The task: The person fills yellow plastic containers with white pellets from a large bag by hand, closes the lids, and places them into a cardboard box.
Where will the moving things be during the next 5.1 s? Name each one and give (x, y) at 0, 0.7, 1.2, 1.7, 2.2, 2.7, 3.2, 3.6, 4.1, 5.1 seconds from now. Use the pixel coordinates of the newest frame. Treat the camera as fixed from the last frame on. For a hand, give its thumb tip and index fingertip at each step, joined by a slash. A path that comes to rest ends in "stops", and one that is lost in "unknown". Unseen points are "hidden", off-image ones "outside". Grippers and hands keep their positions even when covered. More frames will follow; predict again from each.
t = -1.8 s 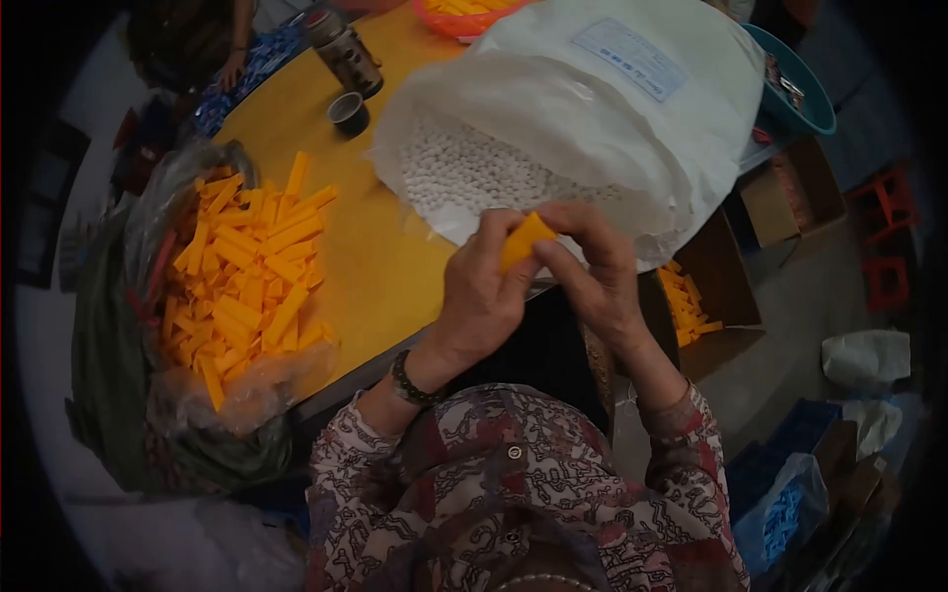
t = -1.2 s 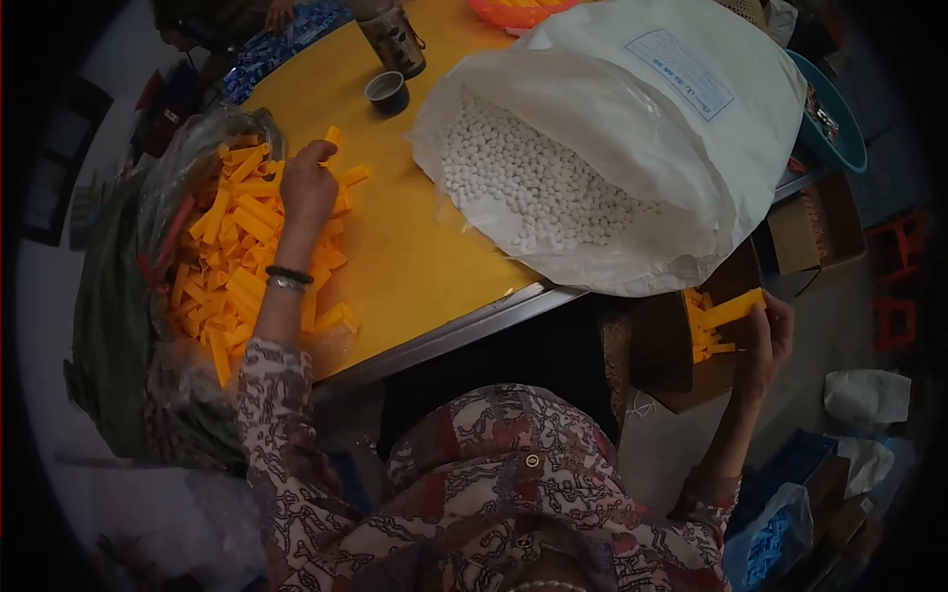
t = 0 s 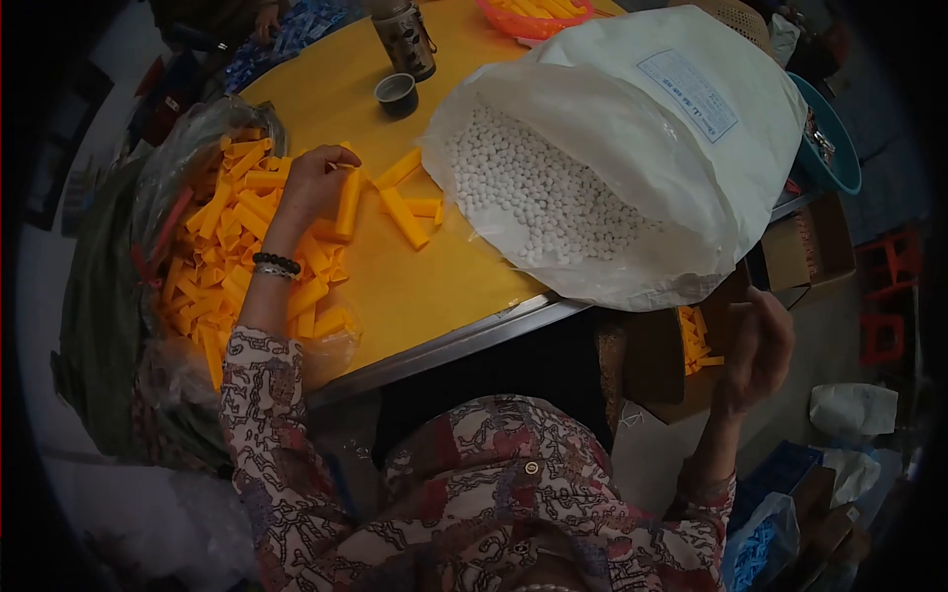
yellow plastic container: hidden (512, 202) (502, 210) (504, 205) (544, 192) (543, 189) (539, 195) (522, 195) (528, 195) (536, 220)
yellow plastic container: (348, 203) (361, 170) stops
left hand: (341, 177)/(351, 166) (505, 222)/(512, 186) (512, 237)/(502, 209) (503, 220)/(498, 197) (538, 207)/(532, 189) (546, 208)/(543, 185) (542, 215)/(543, 193) (535, 217)/(537, 189) (534, 216)/(534, 188) (544, 234)/(550, 206)
right hand: (752, 317)/(758, 299) (502, 246)/(516, 199) (543, 242)/(561, 198) (592, 228)/(597, 197) (574, 210)/(578, 171) (570, 192)/(566, 175) (569, 205)/(559, 175) (560, 184)/(549, 178) (563, 192)/(547, 179) (567, 234)/(558, 206)

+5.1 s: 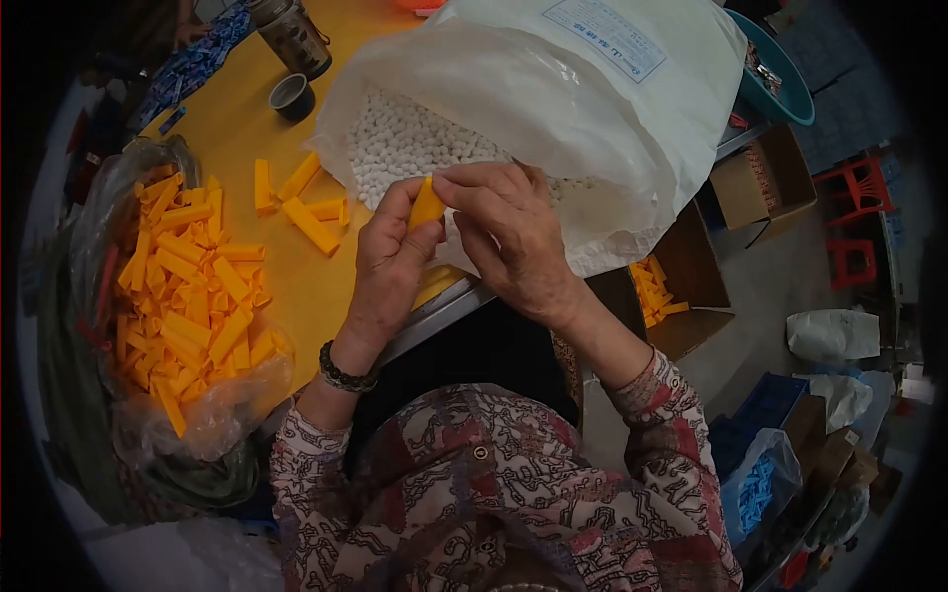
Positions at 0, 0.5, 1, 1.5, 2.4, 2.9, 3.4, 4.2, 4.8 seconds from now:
yellow plastic container: (425, 206) (476, 260) (676, 309) hidden hidden hidden hidden hidden hidden
yellow plastic container: (311, 226) (311, 226) (308, 219) (345, 214) (456, 175) (440, 180) (437, 181) (436, 187) (415, 203)
handful of white pellets: hidden hidden hidden hidden (485, 163) (480, 153) (478, 163) (465, 161) hidden
left hand: (438, 219)/(442, 186) (489, 267)/(474, 226) (312, 213)/(279, 218) (352, 229)/(341, 204) (453, 196)/(453, 170) (452, 196)/(447, 167) (448, 199)/(446, 172) (445, 209)/(444, 178) (430, 216)/(433, 183)
right hand: (464, 214)/(443, 186) (512, 252)/(514, 232) (690, 294)/(694, 289) (631, 274)/(633, 249) (478, 186)/(480, 149) (460, 176)/(459, 146) (450, 178)/(451, 159) (456, 168)/(447, 156) (473, 173)/(462, 160)

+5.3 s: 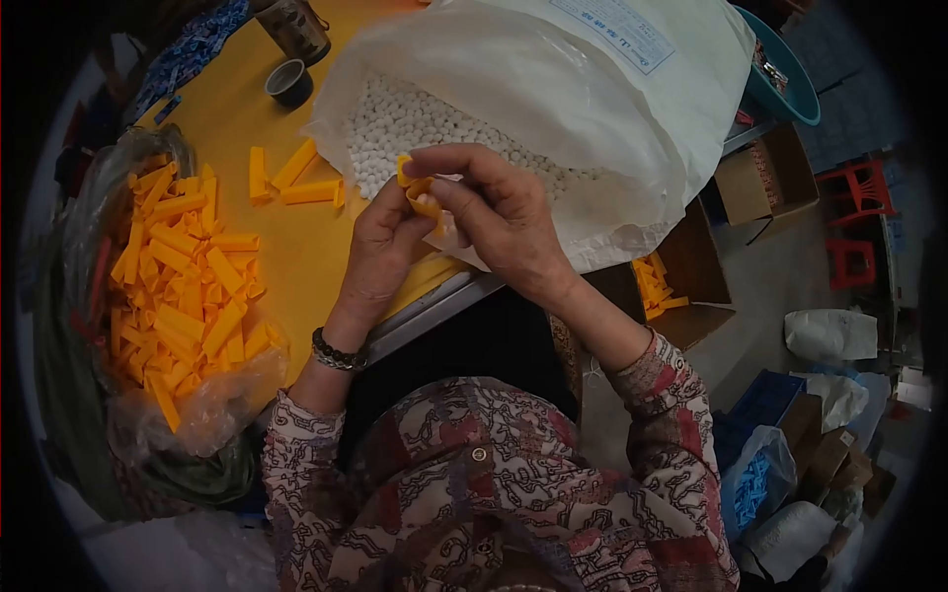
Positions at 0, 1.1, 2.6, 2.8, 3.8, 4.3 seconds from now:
yellow plastic container: (422, 197) (442, 217) hidden hidden hidden hidden
yellow plastic container: (311, 192) (311, 192) (391, 183) (427, 171) (433, 171) (435, 176)
left hand: (431, 216)/(435, 174) (440, 222)/(454, 201) (388, 202)/(377, 188) (416, 189)/(416, 169) (430, 172)/(442, 147) (434, 185)/(440, 151)
right hand: (443, 187)/(426, 164) (476, 231)/(465, 200) (560, 243)/(554, 219) (501, 187)/(503, 133) (457, 169)/(450, 141) (444, 152)/(440, 141)

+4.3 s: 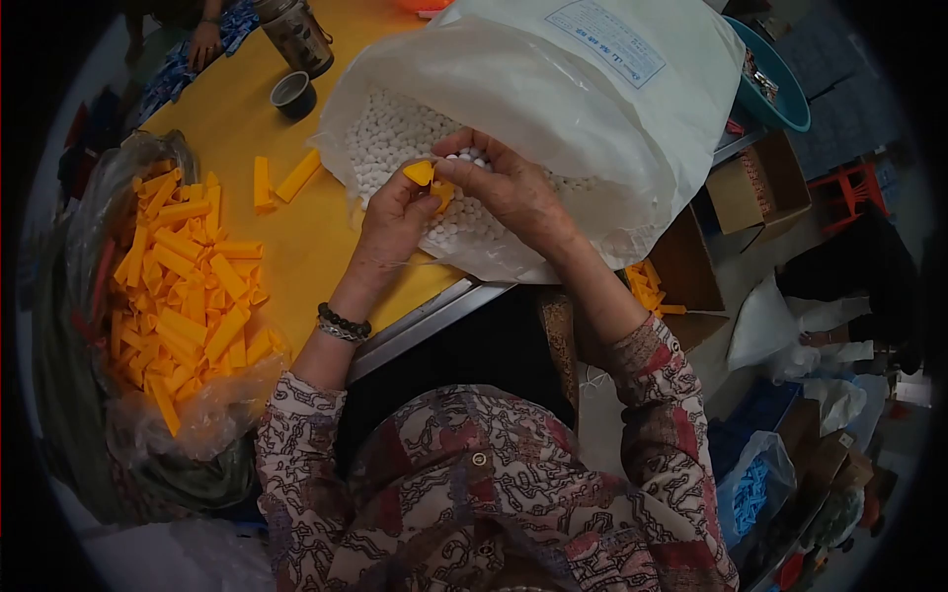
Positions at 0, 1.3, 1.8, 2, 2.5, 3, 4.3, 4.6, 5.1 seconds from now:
yellow plastic container: (436, 188) (439, 182) (436, 180) (435, 179) (428, 182) (418, 192) (395, 202) (395, 210) (390, 209)
left hand: (435, 197)/(440, 164) (447, 202)/(447, 177) (445, 197)/(449, 182) (444, 198)/(446, 179) (442, 200)/(446, 169) (422, 211)/(432, 181) (411, 224)/(420, 187) (407, 226)/(416, 192) (406, 229)/(412, 195)
right hand: (445, 165)/(441, 154) (453, 157)/(432, 157) (455, 163)/(433, 151) (453, 169)/(431, 161) (472, 152)/(451, 141) (463, 171)/(460, 156) (459, 202)/(457, 196) (453, 198)/(448, 193) (431, 201)/(422, 192)

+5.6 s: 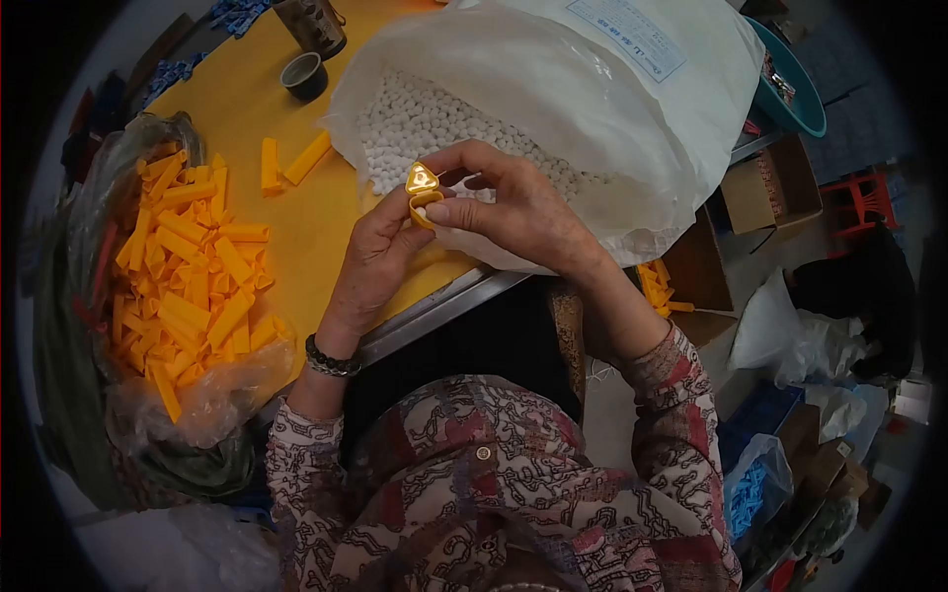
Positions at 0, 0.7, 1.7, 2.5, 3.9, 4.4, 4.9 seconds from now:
yellow plastic container: (307, 157) (307, 157) (328, 168) (316, 185) (440, 212) (432, 184) (473, 155)
left hand: (426, 221)/(436, 184) (453, 216)/(464, 188) (314, 182)/(312, 170) (322, 208)/(294, 180) (437, 229)/(433, 187) (411, 190)/(415, 175) (465, 168)/(464, 143)
right hand: (436, 208)/(436, 168) (487, 217)/(471, 196) (699, 286)/(705, 276) (432, 230)/(431, 220) (460, 209)/(458, 176) (510, 177)/(513, 126) (489, 156)/(489, 125)

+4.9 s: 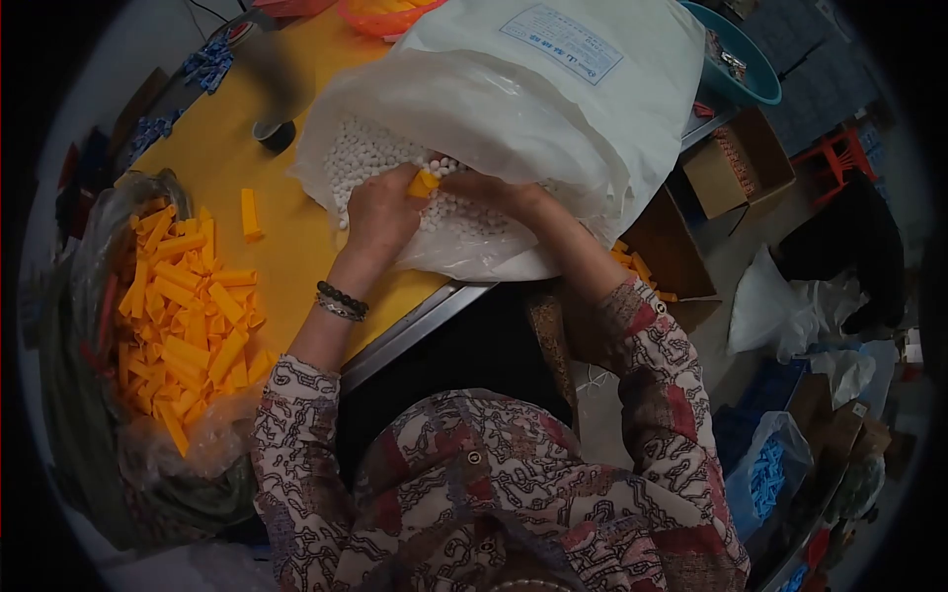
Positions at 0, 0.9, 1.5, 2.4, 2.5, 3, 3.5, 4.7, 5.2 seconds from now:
yellow plastic container: (424, 184) (385, 196) (376, 207) (387, 243) (387, 242) (399, 243) (650, 282) hidden hidden
yellow plastic container: (250, 213) (250, 213) (250, 213) (250, 213) (250, 213) (250, 213) (248, 214) (416, 198) (418, 186)
handful of white pellets: (443, 166) (421, 172) hidden hidden hidden hidden hidden hidden hidden
left hand: (421, 197)/(418, 174) (400, 217)/(394, 187) (379, 221)/(385, 184) (370, 222)/(401, 222) (373, 224)/(400, 224) (388, 234)/(401, 236) (240, 227)/(240, 206) (411, 217)/(408, 199) (421, 206)/(415, 179)
right hand: (440, 182)/(436, 154) (409, 193)/(403, 169) (434, 179)/(424, 149) (412, 248)/(400, 221) (421, 247)/(400, 224) (417, 260)/(414, 230) (671, 269)/(671, 271) (464, 206)/(457, 182) (436, 187)/(430, 166)

